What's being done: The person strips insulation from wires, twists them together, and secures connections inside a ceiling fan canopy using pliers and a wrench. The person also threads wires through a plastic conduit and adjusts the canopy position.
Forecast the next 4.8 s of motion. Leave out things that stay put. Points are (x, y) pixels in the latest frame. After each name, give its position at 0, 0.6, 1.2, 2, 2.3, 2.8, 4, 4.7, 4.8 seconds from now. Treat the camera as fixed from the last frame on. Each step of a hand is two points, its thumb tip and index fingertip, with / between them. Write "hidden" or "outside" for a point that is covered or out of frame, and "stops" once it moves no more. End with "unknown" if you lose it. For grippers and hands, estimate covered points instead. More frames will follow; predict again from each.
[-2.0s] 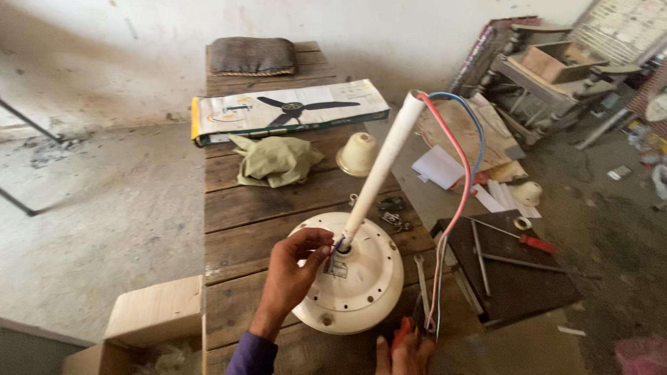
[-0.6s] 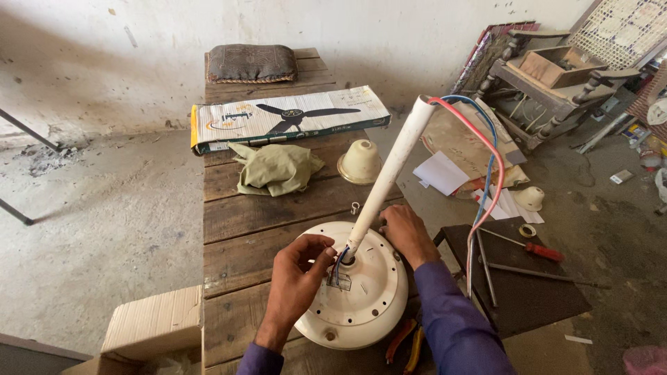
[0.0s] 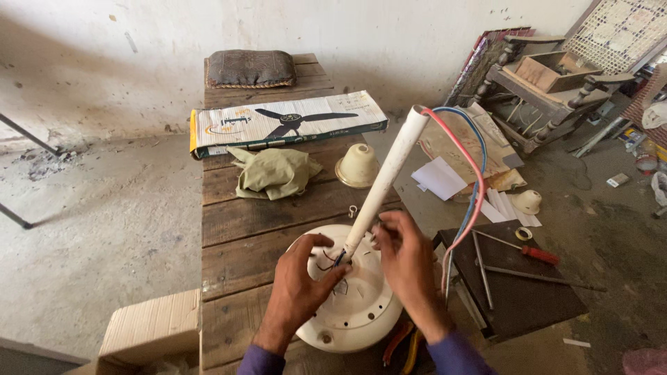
white downrod pipe with red and blue wires: (386, 179) (374, 185) (379, 179) (385, 177) (391, 174) (412, 170) (358, 168) (380, 217) (384, 219)
small metal bolt: (375, 228) (349, 267) (364, 257) hidden hidden hidden hidden hidden hidden
left hand: (345, 265)/(331, 243) (336, 265)/(338, 247) (337, 260)/(338, 252) (335, 268)/(339, 246) (334, 261)/(340, 242) (340, 252)/(338, 238) (358, 252)/(358, 236) (357, 269)/(367, 266) (360, 282)/(373, 266)
right hand: (380, 232)/(380, 222) (358, 275)/(357, 265) (372, 266)/(368, 257) (344, 249)/(343, 240) (345, 242)/(344, 232) (350, 237)/(348, 228) (353, 244)/(355, 248) (394, 224)/(367, 227) (381, 229)/(367, 223)

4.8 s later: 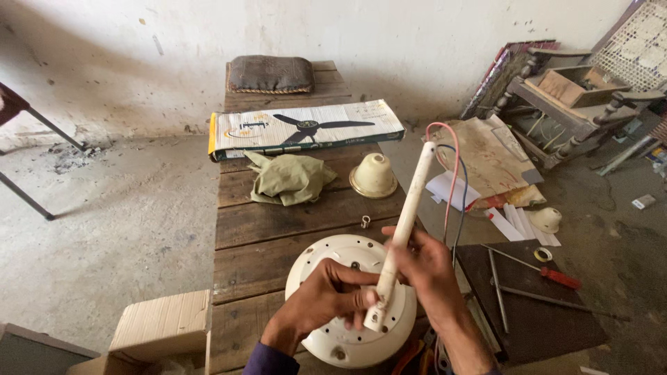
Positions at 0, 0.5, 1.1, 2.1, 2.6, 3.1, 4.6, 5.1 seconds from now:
white downrod pipe with red and blue wires: (402, 235) (404, 232) (404, 234) (375, 239) (368, 239) (366, 235) (352, 245) (354, 241)
short cream metal sleeve: hidden hidden hidden hidden hidden (415, 263) (386, 301) (389, 300)
left hand: (375, 300)/(388, 284) (368, 301)/(376, 275) (388, 322)/(382, 274) (371, 266)/(373, 298) (364, 259)/(372, 294) (364, 249)/(378, 280) (365, 240)/(379, 272) (369, 240)/(380, 271)
right hand: (399, 246)/(384, 239) (400, 241)/(389, 239) (402, 238)/(387, 239) (387, 226)/(389, 230) (361, 225)/(367, 217) (416, 272)/(415, 256) (384, 317)/(400, 305) (387, 315)/(405, 301)

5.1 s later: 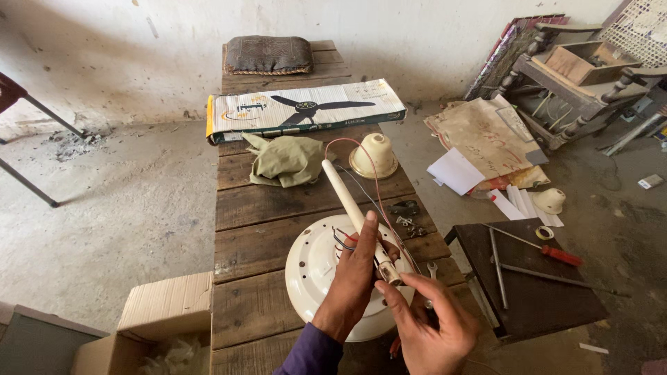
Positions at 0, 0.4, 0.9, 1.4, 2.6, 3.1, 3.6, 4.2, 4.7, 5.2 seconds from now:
white downrod pipe with red and blue wires: (355, 217) (354, 218) (355, 218) (360, 216) (371, 206) (384, 195) (412, 186) (427, 174) (473, 162) (460, 167)
left hand: (370, 216)/(381, 246) (370, 217)/(378, 244) (370, 216)/(379, 244) (381, 222)/(386, 248) (392, 232)/(395, 259) (401, 252)/(397, 259) (410, 272)/(396, 257) (408, 268)/(396, 241) (379, 252)/(386, 237) (355, 229)/(362, 221)
right hand: (388, 287)/(406, 274) (397, 285)/(400, 282) (391, 285)/(393, 286) (390, 286)/(397, 269) (385, 283)/(406, 292) (384, 290)/(377, 292) (375, 298)/(373, 295) (381, 293)/(378, 288) (379, 261)/(378, 250) (372, 245)/(367, 237)

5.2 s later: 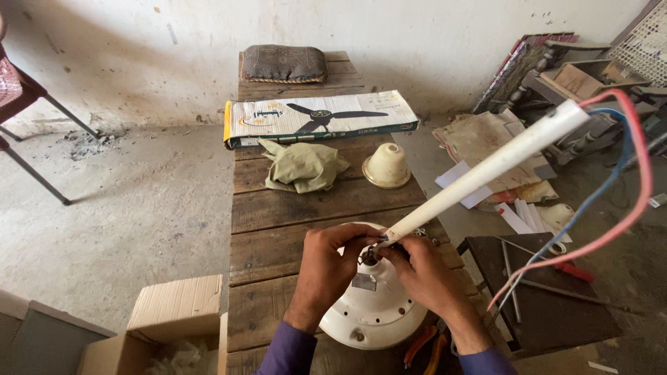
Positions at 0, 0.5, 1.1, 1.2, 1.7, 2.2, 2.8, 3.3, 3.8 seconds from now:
white downrod pipe with red and blue wires: (477, 177) (449, 171) (441, 170) (445, 172) (419, 171) (446, 181) (404, 166) stops
left hand: (370, 236)/(378, 228) (363, 240)/(370, 234) (358, 241)/(366, 236) (358, 241)/(366, 236) (359, 242)/(364, 238) (363, 243)/(364, 239) (357, 242)/(362, 240) (363, 243)/(361, 242) (368, 249)/(361, 246)
right hand: (384, 252)/(379, 244) (383, 251)/(373, 246) (380, 248)/(372, 243) (379, 247)/(372, 243) (381, 249)/(372, 241) (385, 250)/(372, 234) (384, 250)/(374, 243) (385, 245)/(378, 220) (375, 240)/(372, 223)

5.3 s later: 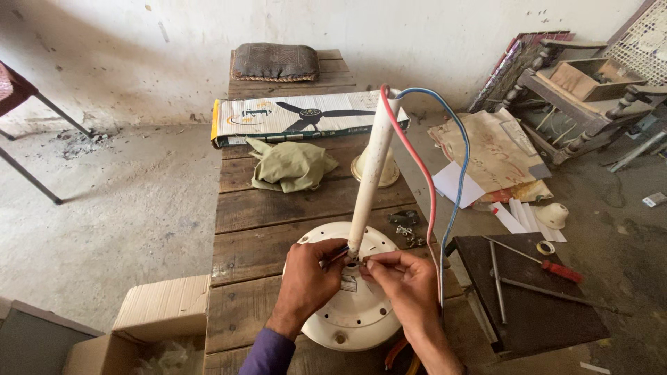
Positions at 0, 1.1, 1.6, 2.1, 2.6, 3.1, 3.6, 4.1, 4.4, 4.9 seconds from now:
white downrod pipe with red and blue wires: (372, 175) (371, 173) (379, 178) (380, 176) (388, 177) (388, 176) (382, 177) (388, 185) (396, 188) (396, 188)
left hand: (343, 255)/(346, 241) (349, 256)/(348, 241) (349, 254)/(350, 242) (351, 257)/(347, 240) (352, 260)/(350, 240) (352, 261)/(351, 240) (353, 260)/(350, 241) (360, 269)/(354, 247) (337, 237)/(344, 246) (328, 232)/(334, 246)
right hand: (373, 265)/(369, 259) (362, 270)/(367, 259) (359, 265)/(363, 265) (359, 258)/(359, 264) (366, 271)/(367, 259) (364, 266)/(366, 255) (362, 264)/(361, 259) (428, 237)/(426, 232) (415, 232)/(413, 226) (417, 233)/(417, 229)

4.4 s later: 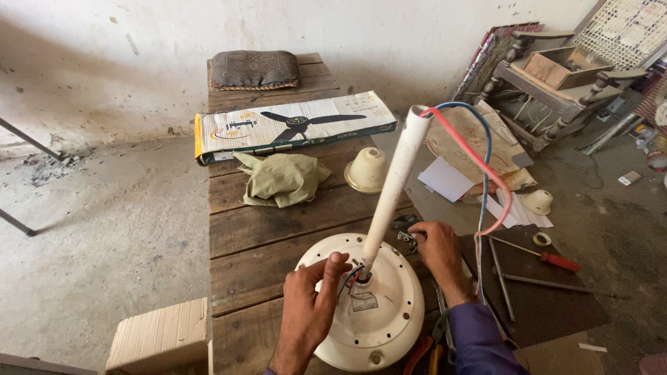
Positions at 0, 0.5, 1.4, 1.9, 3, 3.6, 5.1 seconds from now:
left hand: (340, 253)/(346, 260) (329, 248)/(335, 260) (330, 254)/(330, 244) (339, 250)/(340, 240) (337, 259)/(335, 243) (338, 266)/(338, 254) (344, 272)/(344, 258)
right hand: (414, 234)/(412, 228) (415, 234)/(415, 230) (376, 240)/(373, 234) (359, 243)/(353, 235) (357, 286)/(352, 257) (362, 279)/(360, 252) (368, 276)/(367, 266)

